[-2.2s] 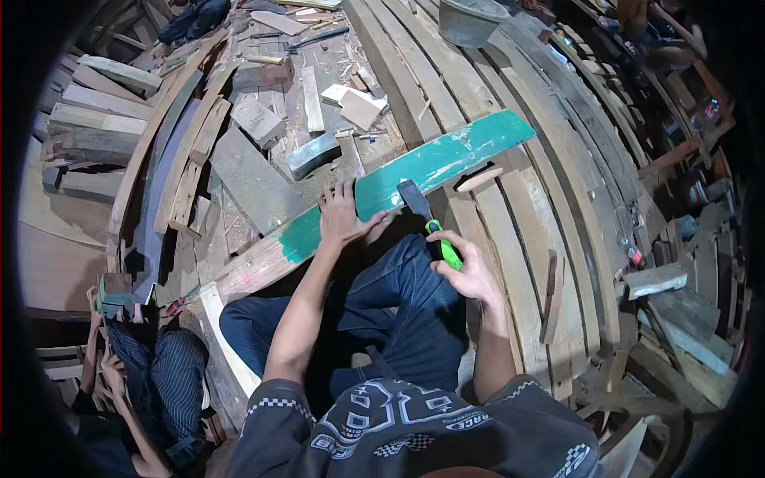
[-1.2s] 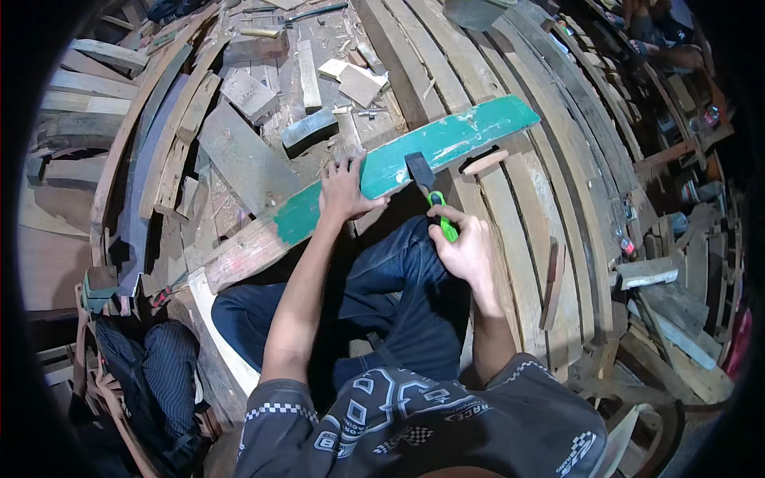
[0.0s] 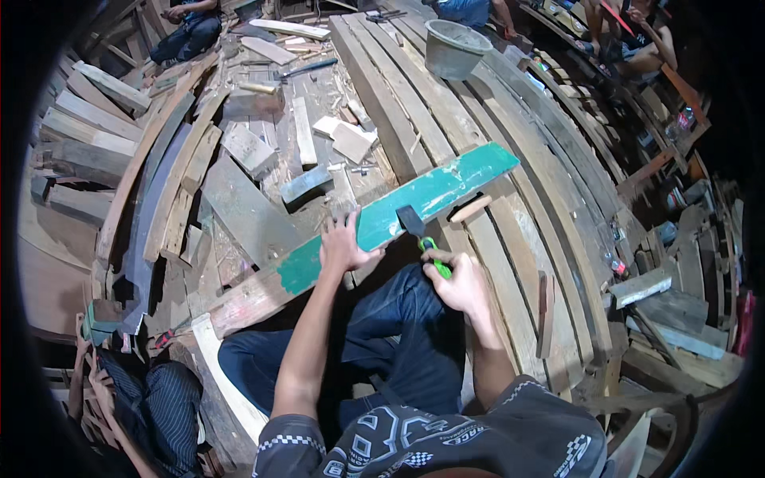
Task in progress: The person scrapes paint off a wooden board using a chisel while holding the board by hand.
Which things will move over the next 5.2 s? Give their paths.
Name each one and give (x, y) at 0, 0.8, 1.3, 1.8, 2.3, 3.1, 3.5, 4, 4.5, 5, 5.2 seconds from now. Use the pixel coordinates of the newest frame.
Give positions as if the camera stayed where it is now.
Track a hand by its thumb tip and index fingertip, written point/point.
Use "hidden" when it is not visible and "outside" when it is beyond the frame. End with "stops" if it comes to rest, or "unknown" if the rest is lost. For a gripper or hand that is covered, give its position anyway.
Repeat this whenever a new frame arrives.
green-handled chisel: (424, 243) (419, 238) (442, 223) (429, 232) (423, 231) (429, 253) (435, 249) (433, 253) (429, 257) (423, 259) (421, 258)
right hand: (426, 267)/(428, 256) (424, 268)/(422, 249) (463, 245)/(465, 229) (457, 262)/(455, 237) (430, 255)/(432, 240) (444, 302)/(433, 280) (457, 292)/(442, 274) (445, 303)/(437, 282) (429, 311)/(428, 287) (423, 313)/(422, 289) (422, 313)/(420, 289)

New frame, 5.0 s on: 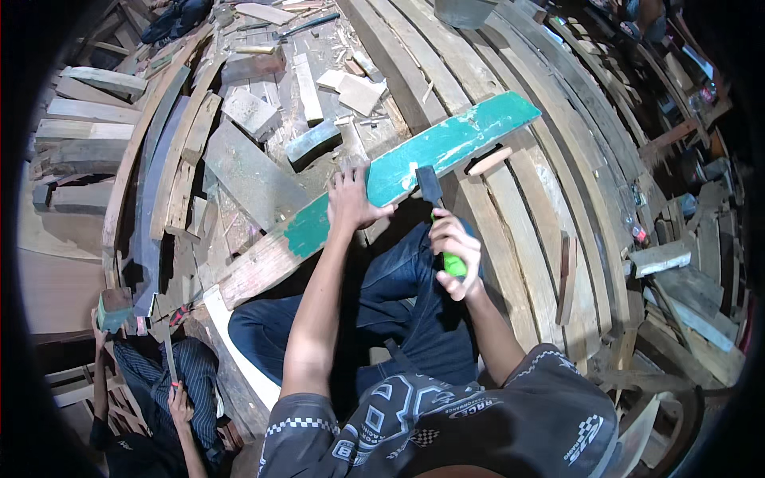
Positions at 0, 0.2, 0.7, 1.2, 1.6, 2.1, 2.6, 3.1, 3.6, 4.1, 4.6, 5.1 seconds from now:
right hand: (438, 276)/(438, 249) (437, 276)/(436, 249) (446, 279)/(442, 255) (436, 280)/(435, 255) (433, 287)/(434, 261) (444, 281)/(441, 258) (431, 287)/(433, 260) (439, 270)/(438, 245) (438, 272)/(439, 246) (424, 283)/(428, 257) (413, 285)/(422, 260) (420, 278)/(423, 253)

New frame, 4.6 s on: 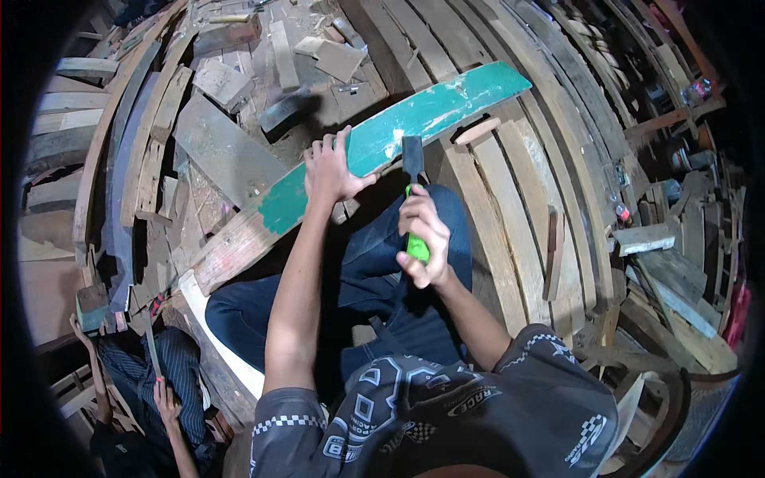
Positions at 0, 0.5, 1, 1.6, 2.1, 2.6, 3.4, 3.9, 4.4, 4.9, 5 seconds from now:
green-handled chisel: (414, 192) (416, 184) (426, 180) (438, 159) (441, 174) (434, 168) (434, 176) (441, 174) (434, 158) (428, 157) (438, 173)
right hand: (399, 261)/(407, 234) (406, 253)/(408, 226) (424, 245)/(422, 218) (451, 223)/(441, 199) (471, 235)/(457, 213) (465, 227)/(451, 205) (462, 238)/(449, 215) (468, 235)/(455, 212) (464, 220)/(450, 197) (461, 218)/(448, 194) (473, 232)/(459, 208)

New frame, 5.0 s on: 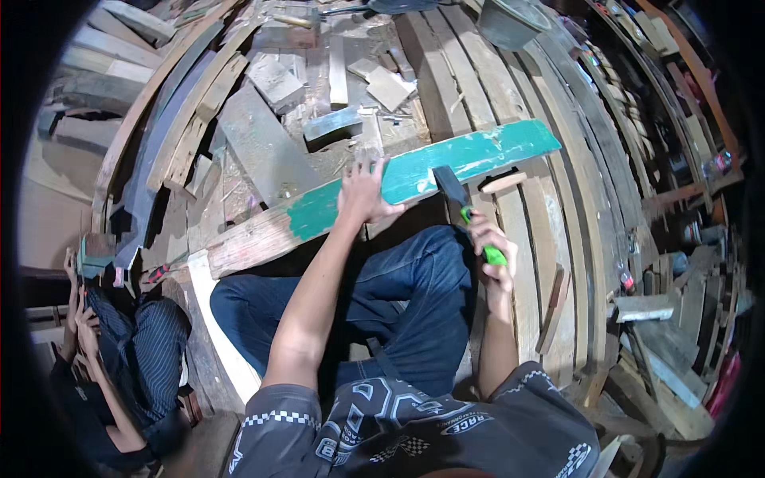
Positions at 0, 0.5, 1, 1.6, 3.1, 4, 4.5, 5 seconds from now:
green-handled chisel: (466, 213) (479, 208) (462, 193) (472, 202) stops
right hand: (487, 272)/(478, 249) (495, 266)/(486, 246) (473, 249)/(467, 227) (490, 265)/(477, 242) (493, 258)/(480, 238) (501, 249)/(487, 231) (496, 238)/(496, 235) (498, 235)/(506, 227)

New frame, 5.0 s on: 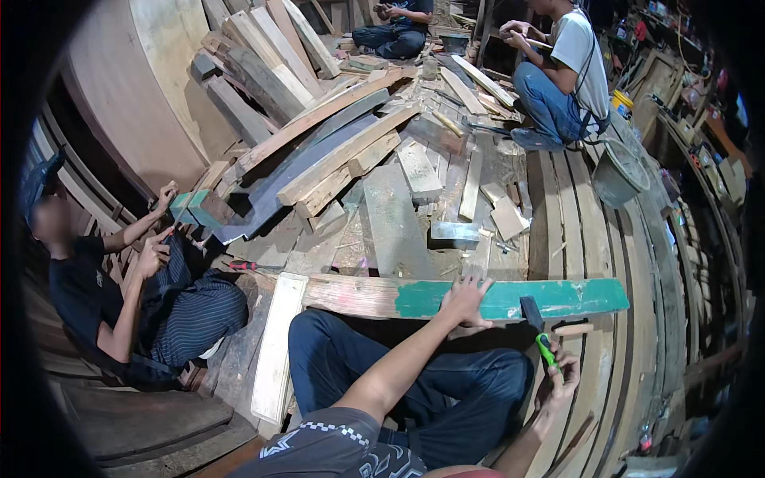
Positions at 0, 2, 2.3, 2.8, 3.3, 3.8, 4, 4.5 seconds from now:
green-handled chisel: (540, 337) (525, 332) (527, 329) (524, 340) (527, 344) (525, 349) (527, 326) (526, 321)
right hand: (552, 369)/(560, 365) (525, 357)/(537, 339) (523, 356)/(535, 338) (523, 366)/(534, 347) (526, 370)/(537, 349) (520, 377)/(533, 355) (522, 354)/(533, 334) (521, 346)/(532, 328)

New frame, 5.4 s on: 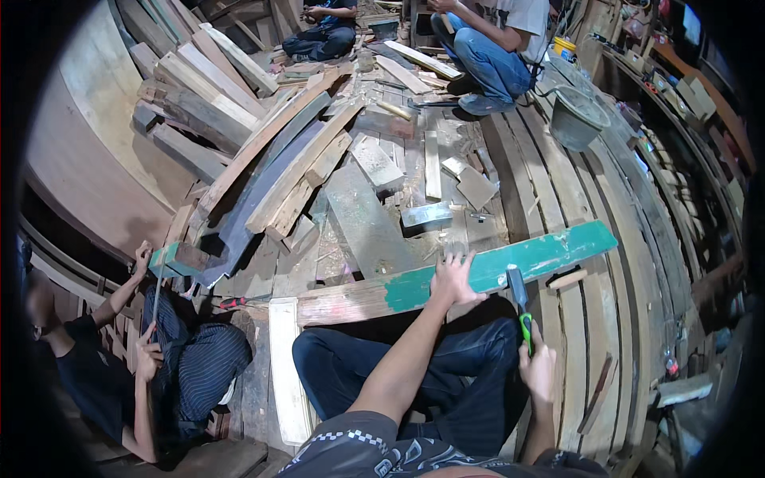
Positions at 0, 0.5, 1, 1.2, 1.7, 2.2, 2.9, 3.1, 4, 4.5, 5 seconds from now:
green-handled chisel: (524, 313) (528, 318) (523, 313) (523, 303) (511, 281) (514, 285) (520, 290) (514, 289) (507, 287) (510, 291) (511, 301)
left hand: (482, 298)/(471, 250) (483, 299)/(472, 250) (482, 299)/(470, 251) (484, 298)/(472, 248) (423, 258)/(414, 242) (372, 257)/(367, 253) (481, 250)/(476, 236) (471, 256)/(465, 245) (459, 253)/(458, 244) (460, 261)/(453, 253) (461, 308)/(457, 249)
right hand: (526, 343)/(533, 320) (531, 346)/(538, 323) (526, 340)/(533, 318) (526, 330)/(533, 308) (513, 305)/(520, 284) (502, 308)/(514, 291) (522, 317)/(529, 301) (515, 315)/(525, 305) (502, 313)/(517, 303) (500, 313)/(516, 303) (507, 325)/(516, 296)

